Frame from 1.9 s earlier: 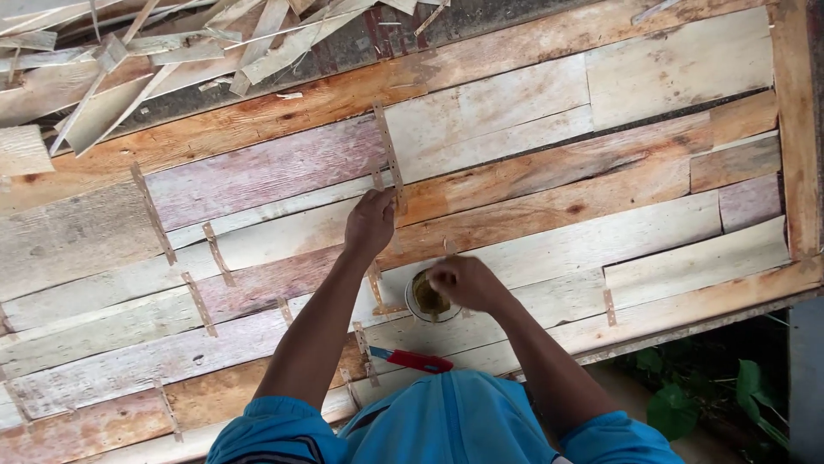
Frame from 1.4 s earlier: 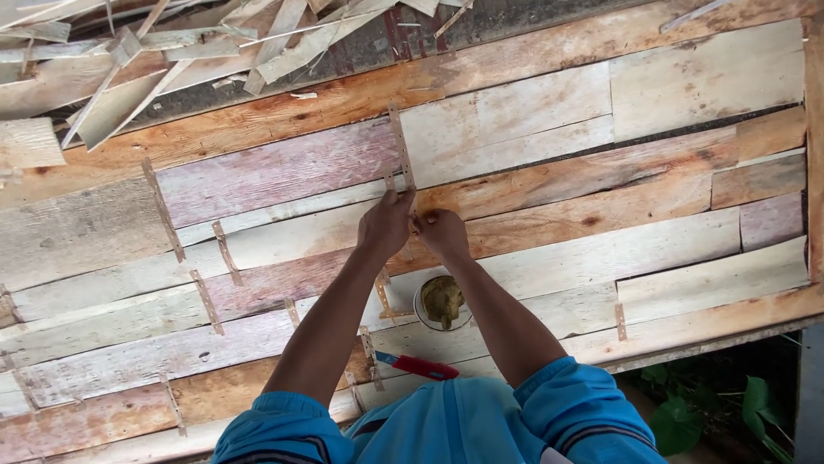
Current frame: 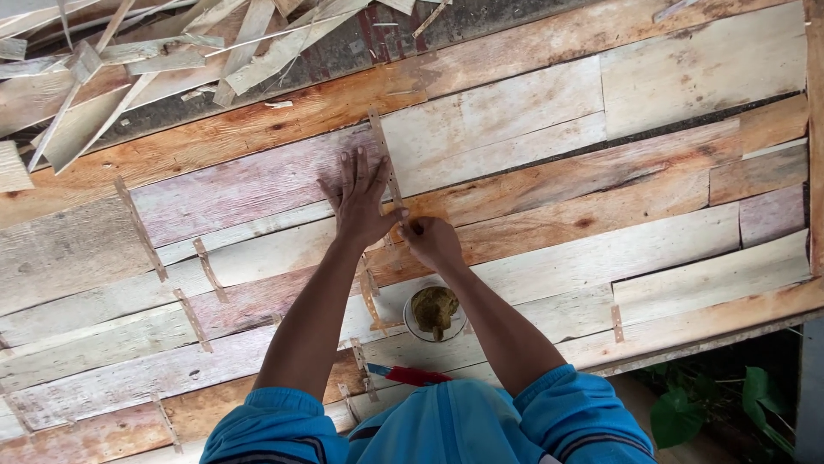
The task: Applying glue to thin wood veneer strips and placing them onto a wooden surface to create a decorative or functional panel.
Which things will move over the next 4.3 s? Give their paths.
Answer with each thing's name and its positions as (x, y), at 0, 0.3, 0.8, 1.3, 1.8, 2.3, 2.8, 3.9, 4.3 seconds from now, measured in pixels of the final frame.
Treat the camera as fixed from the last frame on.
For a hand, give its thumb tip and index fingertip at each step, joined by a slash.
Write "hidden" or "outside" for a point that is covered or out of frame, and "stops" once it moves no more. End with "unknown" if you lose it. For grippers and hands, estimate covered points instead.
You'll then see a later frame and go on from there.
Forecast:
brown perforated paper tape strip: (390, 238) (392, 242) (430, 239) (446, 236) (436, 283) (449, 385) (441, 384) (531, 369) (625, 380)
left hand: (407, 211)/(387, 157) (408, 212)/(387, 158) (408, 214)/(394, 163) (416, 231)/(406, 196) (431, 269)/(430, 259) (435, 364)/(435, 364) (405, 363)/(405, 358) (480, 345)/(469, 338) (577, 355)/(569, 341)
right hand: (403, 223)/(409, 242) (404, 227)/(412, 245) (447, 223)/(456, 236) (444, 218)/(450, 235) (436, 278)/(440, 278) (436, 367)/(439, 358) (452, 401)/(453, 393) (571, 396)/(565, 392) (664, 412)/(650, 404)

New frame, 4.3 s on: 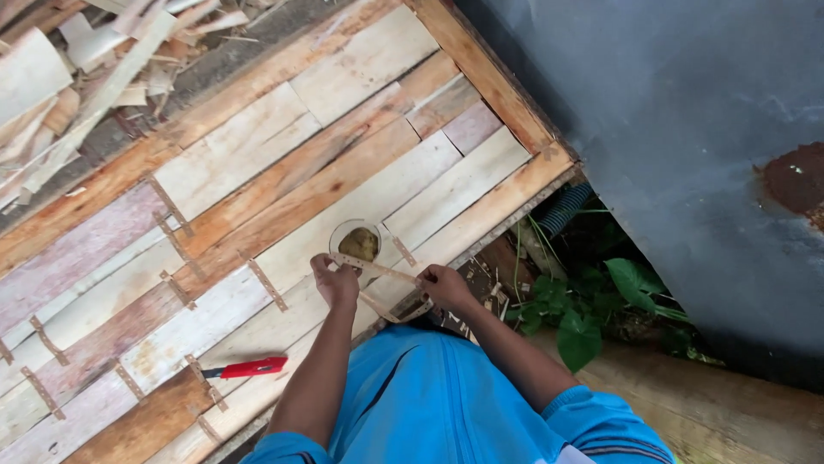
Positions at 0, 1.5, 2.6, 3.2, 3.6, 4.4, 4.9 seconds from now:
brown perforated paper tape strip: (386, 273) (425, 162) (463, 136) (462, 128) (463, 134) (465, 129) (476, 131)
left hand: (342, 269)/(330, 261) (445, 206)/(427, 184) (476, 178)/(455, 158) (465, 160)/(461, 145) (456, 163)/(455, 146) (455, 150)/(458, 139) (462, 160)/(456, 142)
right hand: (420, 282)/(417, 285) (457, 169)/(453, 166) (478, 138)/(476, 139) (473, 132)/(471, 135) (474, 135)/(475, 139) (476, 130)/(475, 133) (480, 124)/(478, 128)

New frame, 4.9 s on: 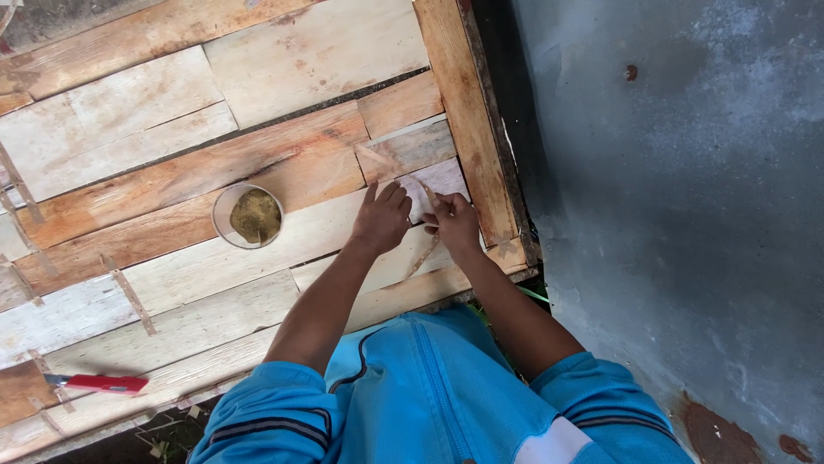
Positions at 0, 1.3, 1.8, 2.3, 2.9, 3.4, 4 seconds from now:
brown perforated paper tape strip: (430, 206) (452, 195) (478, 233) (477, 234) (471, 230) (461, 229) (455, 223)
left hand: (407, 225)/(407, 202) (405, 224)/(394, 192) (422, 278)/(423, 234) (420, 279)/(422, 235) stops
right hand: (437, 201)/(434, 201) (465, 207)/(462, 201) (496, 252)/(489, 254) (491, 251)/(485, 252) (486, 249)/(483, 250) (477, 236)/(471, 239) (471, 234)/(467, 238)

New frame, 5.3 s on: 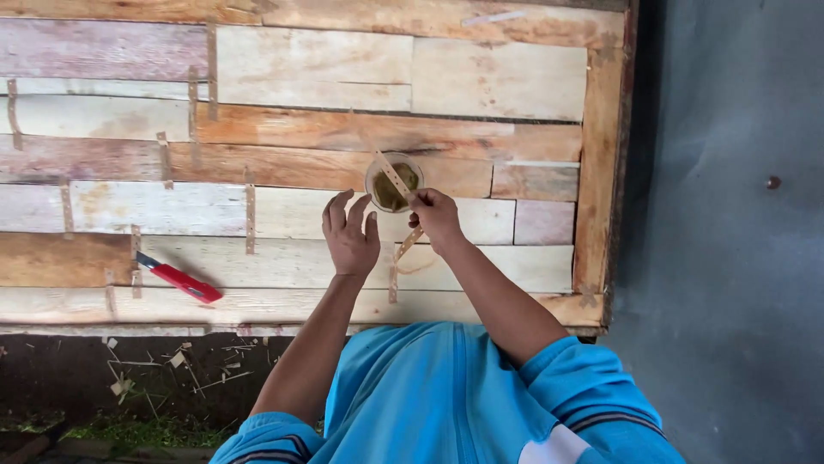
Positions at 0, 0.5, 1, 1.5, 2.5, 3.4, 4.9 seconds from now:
brown perforated paper tape strip: (404, 193) (396, 169) (405, 184) (495, 245) (590, 217) (543, 177) (569, 179)
left hand: (370, 213)/(368, 196) (400, 172)/(361, 150) (398, 171)/(368, 161) (399, 163)/(366, 148) (493, 210)/(491, 170) (488, 214)/(494, 175) (528, 220)/(537, 183)
right hand: (409, 194)/(408, 199) (402, 182)/(408, 183) (411, 191)/(412, 192) (502, 262)/(500, 260) (587, 214)/(595, 207) (534, 191)/(547, 163) (573, 190)/(588, 167)

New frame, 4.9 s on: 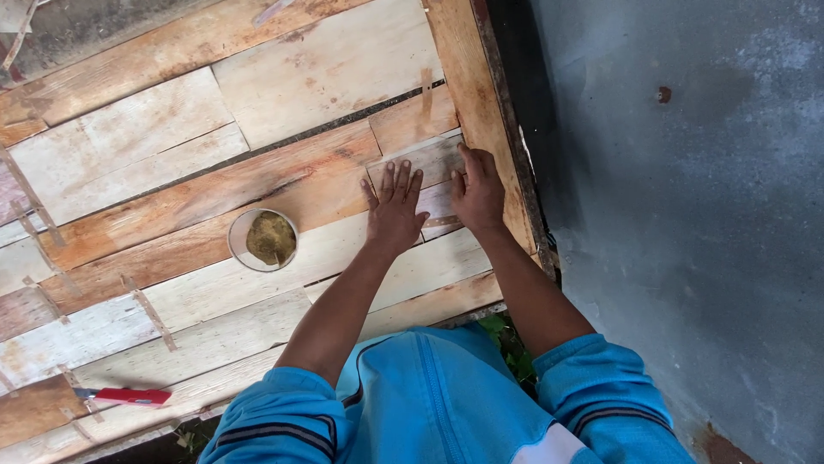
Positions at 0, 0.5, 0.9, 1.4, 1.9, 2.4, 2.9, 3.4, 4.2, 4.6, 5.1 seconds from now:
brown perforated paper tape strip: (444, 161) (447, 156) (473, 138) (479, 129) (479, 128) (479, 129) (478, 135) (442, 217) (425, 256) stops
left hand: (427, 214)/(420, 171) (417, 203)/(413, 172) (415, 193)/(411, 168) (414, 190)/(409, 154) (415, 194)/(410, 154) (416, 197)/(411, 156) (412, 195)/(417, 170) (391, 219)/(410, 196) (386, 231)/(407, 200) (389, 232)/(411, 202) (389, 230)/(413, 198)
right hand: (455, 170)/(458, 143) (454, 174)/(456, 144) (484, 159)/(486, 134) (490, 159)/(495, 133) (490, 160)/(493, 134) (488, 159)/(493, 132) (489, 159)/(494, 134) (454, 230)/(455, 235) (437, 271)/(439, 275) stops

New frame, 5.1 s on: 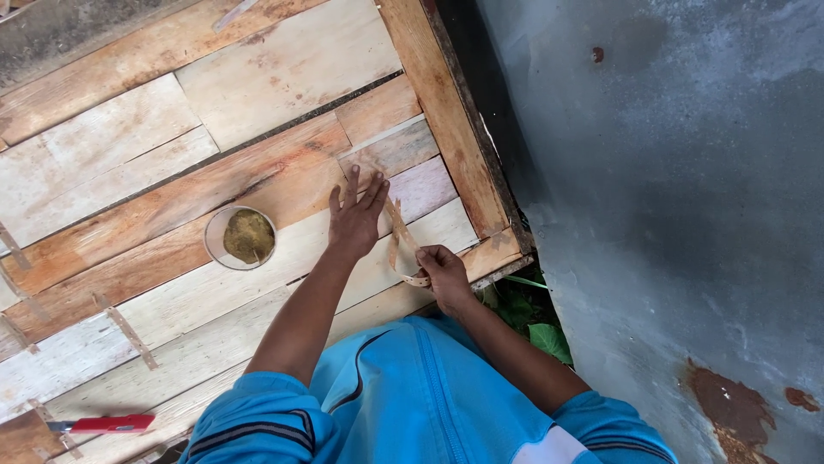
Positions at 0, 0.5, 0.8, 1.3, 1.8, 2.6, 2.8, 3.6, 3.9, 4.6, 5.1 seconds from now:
left hand: (366, 217)/(386, 184) (360, 215)/(379, 181) (365, 213)/(382, 182) (384, 203)/(382, 181) (398, 208)/(383, 181) (408, 220)/(383, 180) (413, 230)/(383, 180) (415, 233)/(382, 180) (412, 235)/(383, 178) stops
right hand: (419, 250)/(418, 255) (422, 248)/(421, 252) (425, 249)/(423, 253) (421, 256)/(421, 257) (420, 260)/(421, 260) (422, 260)/(421, 261) (422, 258)/(421, 260) (424, 261)/(420, 264) (425, 255)/(422, 264) (425, 256)/(422, 270) (419, 234)/(437, 232)

